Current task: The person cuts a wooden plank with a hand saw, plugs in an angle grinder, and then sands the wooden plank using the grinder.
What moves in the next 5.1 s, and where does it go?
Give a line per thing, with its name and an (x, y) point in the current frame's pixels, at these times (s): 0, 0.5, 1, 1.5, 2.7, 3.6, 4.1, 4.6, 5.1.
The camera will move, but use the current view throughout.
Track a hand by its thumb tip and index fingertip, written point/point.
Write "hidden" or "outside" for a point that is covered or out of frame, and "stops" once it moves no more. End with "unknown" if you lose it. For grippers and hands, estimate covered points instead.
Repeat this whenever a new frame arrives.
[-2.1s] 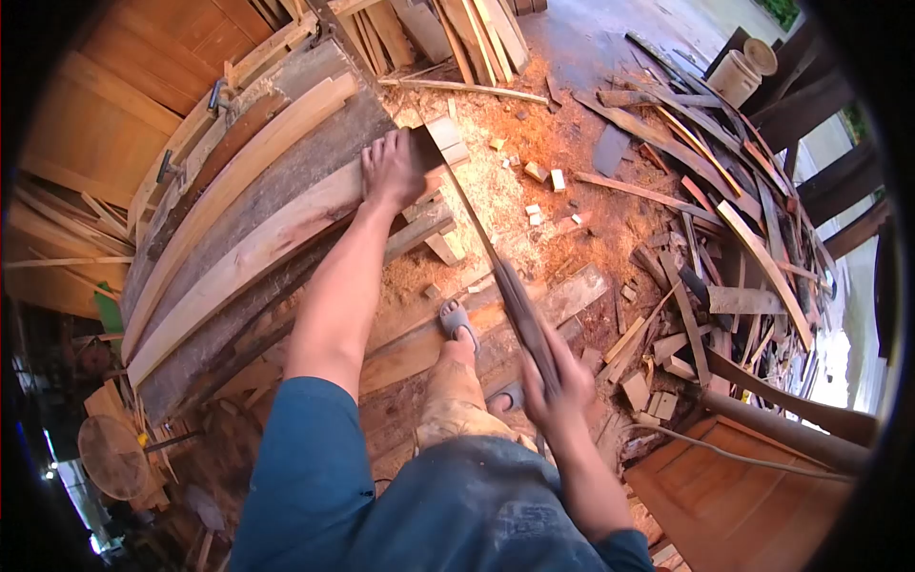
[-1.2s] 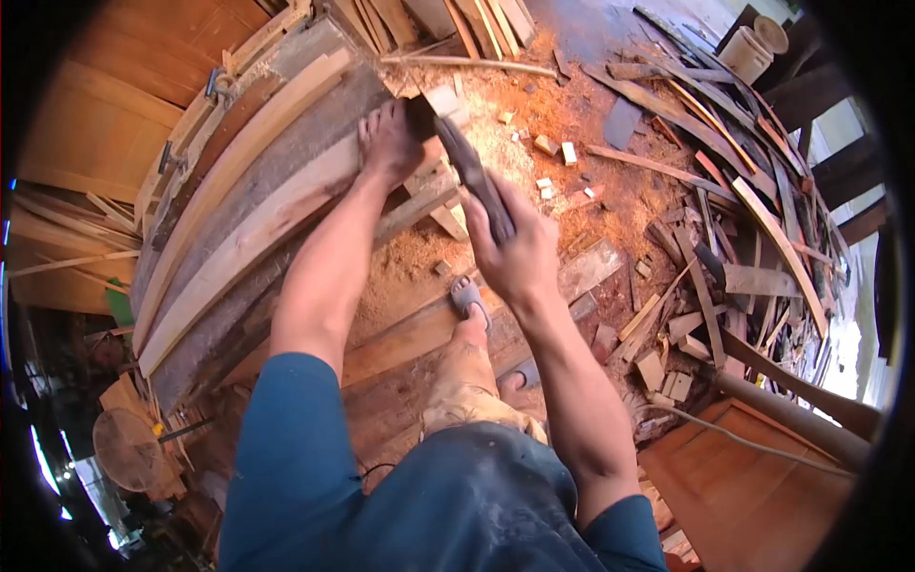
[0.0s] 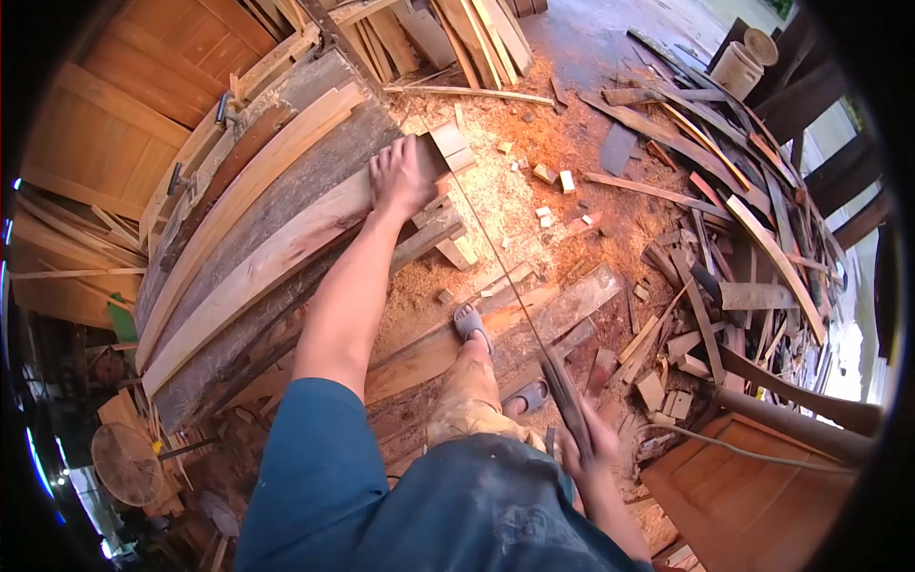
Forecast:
hand saw with dark wooden handle: (526, 317) (517, 298) (481, 229) (471, 205) (528, 300) (505, 268) (503, 280) (492, 255) (481, 227)
left hand: (430, 182)/(408, 135) (431, 183)/(409, 136) (425, 173)/(412, 133) (429, 179)/(410, 136) (441, 185)/(409, 132) (442, 182)/(411, 136) (425, 185)/(410, 146) stops
right hand: (561, 426)/(579, 389) (549, 398)/(566, 356) (514, 317)/(529, 280) (497, 283)/(511, 249) (582, 428)/(596, 387) (550, 373)/(562, 331) (555, 391)/(563, 346) (544, 363)/(553, 317) (527, 330)/(541, 285)

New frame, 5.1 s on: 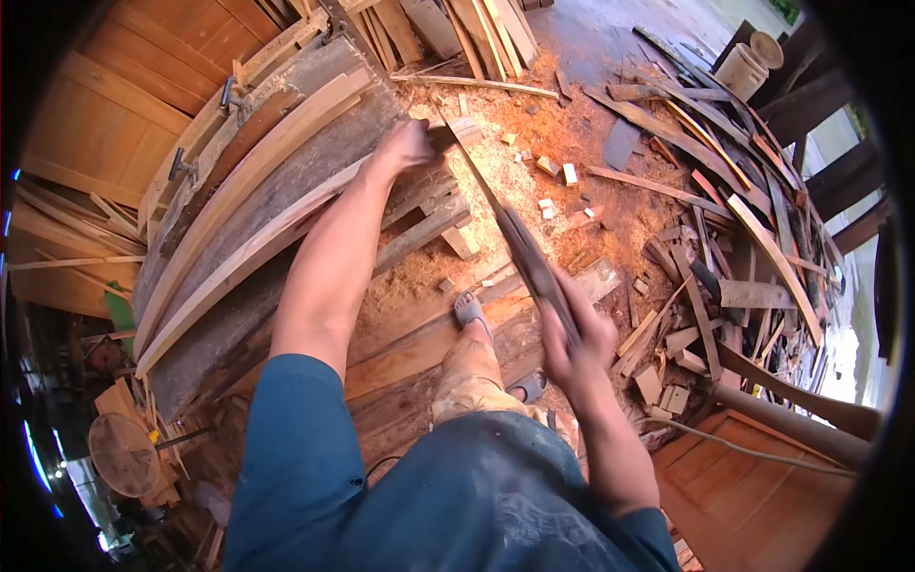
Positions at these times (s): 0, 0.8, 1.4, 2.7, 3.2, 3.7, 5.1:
hand saw with dark wooden handle: (499, 212) (467, 139) (455, 124) (545, 302) (538, 286) (538, 293) (624, 275)
pale curved wooden plank: (260, 243) (257, 230) (251, 226) (262, 213) (250, 219) (252, 223) (355, 193)
left hand: (439, 155)/(423, 137) (423, 132)/(421, 122) (410, 124)/(416, 116) (428, 123)/(415, 99) (427, 126)/(412, 103) (423, 125)/(414, 101) (297, 230)/(296, 238)
right hand: (543, 314)/(557, 271) (503, 228)/(519, 191) (486, 206)/(500, 175) (599, 457)/(614, 409) (593, 460)/(609, 409) (593, 451)/(611, 404) (626, 320)/(630, 319)

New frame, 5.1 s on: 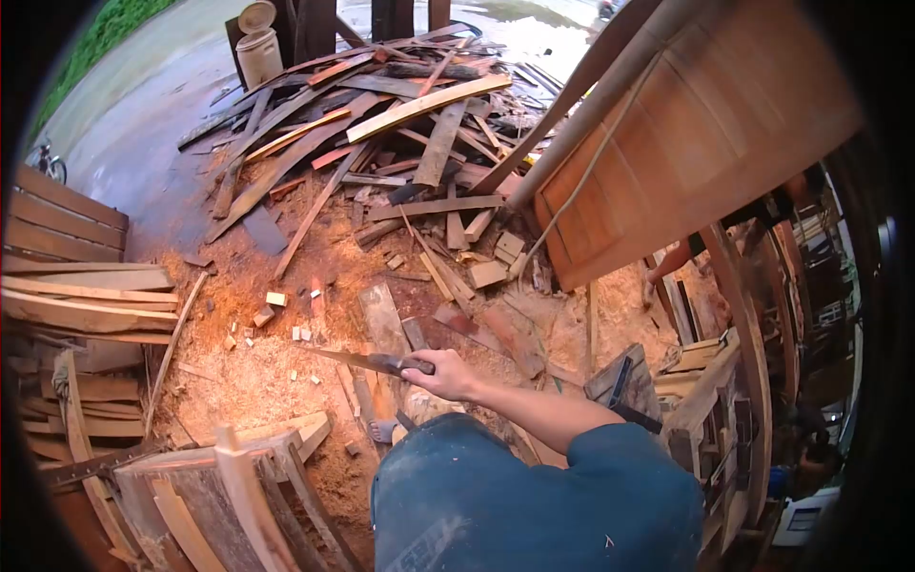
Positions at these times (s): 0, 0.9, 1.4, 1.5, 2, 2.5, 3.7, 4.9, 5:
hand saw with dark wooden handle: (365, 362) (346, 372) (317, 379) (314, 371) (332, 351) (335, 357) (267, 474) (275, 465) (260, 469)
pale curved wooden plank: (260, 526) outside hidden hidden outside (260, 548) outside outside outside
right hand: (402, 375)/(404, 360) (358, 357)/(355, 342) (327, 366)/(325, 348) (326, 359)/(327, 344) (346, 336)/(347, 327) (366, 352)/(367, 338) (369, 484)/(336, 463) (357, 459)/(327, 438) (342, 464)/(313, 444)

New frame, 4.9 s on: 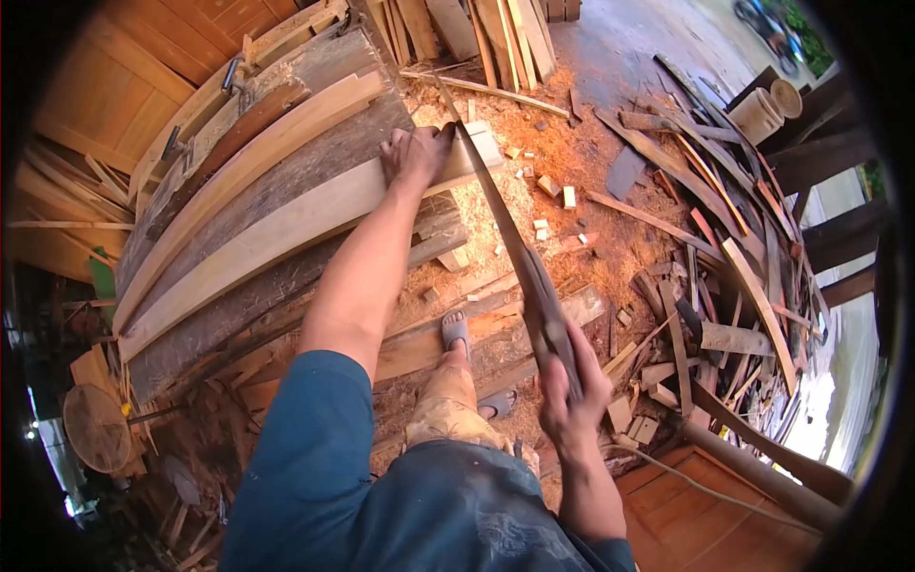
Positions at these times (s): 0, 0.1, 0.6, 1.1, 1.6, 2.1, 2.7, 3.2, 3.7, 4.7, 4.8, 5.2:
hand saw with dark wooden handle: (515, 246) (508, 225) (503, 214) (508, 223) (509, 218) (507, 218) (532, 294) (530, 293) (532, 312) (503, 225) (527, 315) (494, 209)
right hand: (550, 361)/(569, 320) (541, 342)/(560, 302) (537, 321)/(557, 283) (539, 326)/(559, 288) (541, 316)/(558, 282) (535, 319)/(556, 282) (562, 403)/(581, 367) (559, 407)/(577, 375) (554, 426)/(575, 391) (525, 323)/(541, 291) (545, 424)/(565, 393) (519, 315)/(538, 282)

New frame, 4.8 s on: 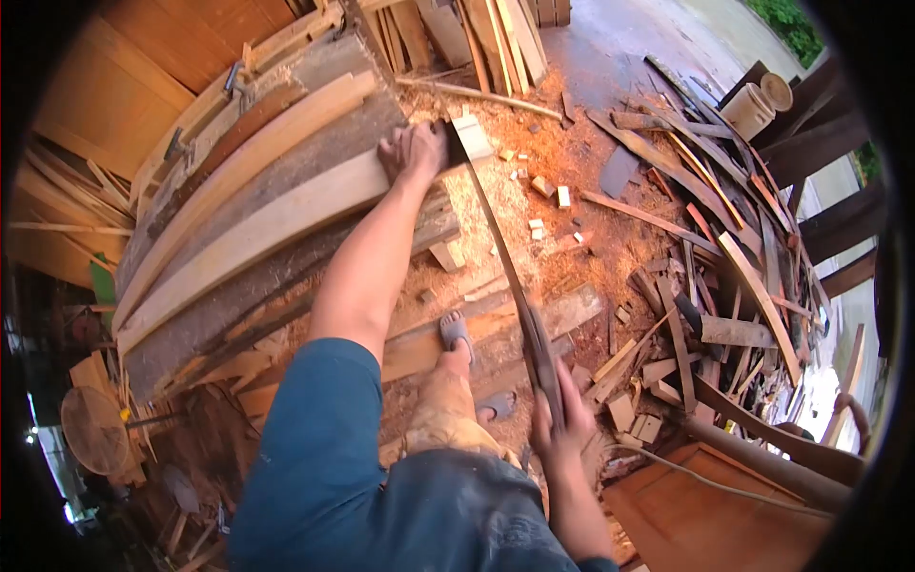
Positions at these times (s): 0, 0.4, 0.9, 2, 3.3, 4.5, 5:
hand saw with dark wooden handle: (515, 283) (477, 177) (482, 176) (507, 265) (486, 203) (520, 319) (510, 290)
right hand: (539, 396)/(558, 363) (505, 280)/(523, 247) (503, 271)/(522, 234) (534, 370)/(553, 330) (509, 303)/(527, 272) (538, 429)/(563, 394) (528, 385)/(546, 355)

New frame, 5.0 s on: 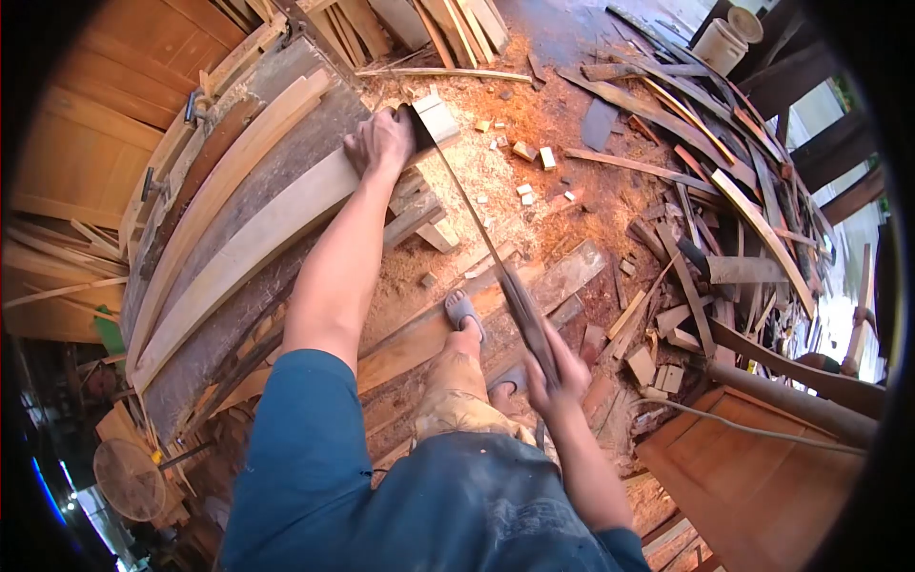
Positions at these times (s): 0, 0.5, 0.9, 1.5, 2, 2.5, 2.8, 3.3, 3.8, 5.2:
hand saw with dark wooden handle: (496, 260) (477, 216) (438, 138) (484, 114) (482, 156) (472, 189) (479, 204) (500, 248) (425, 132) (545, 311)
pale curved wooden plank: (240, 252) (239, 248) (241, 245) (238, 238) (221, 244) (214, 260) (214, 262) (217, 258) (211, 269) (251, 249)
left hand: (404, 107)/(394, 116) (401, 108)/(394, 121) (401, 110)/(393, 121) (420, 122)/(407, 123) (414, 124)/(393, 123) (394, 102)/(395, 124) (394, 102)/(391, 124) (397, 97)/(389, 128) (407, 136)/(402, 115) (407, 129)/(399, 112)
right hand: (531, 357)/(545, 323) (512, 313)/(526, 277) (477, 229)/(491, 197) (518, 232)/(549, 185) (534, 301)/(564, 248) (527, 324)/(548, 268) (539, 332)/(551, 280) (553, 356)/(562, 311) (465, 229)/(487, 179) (597, 458)/(625, 409)

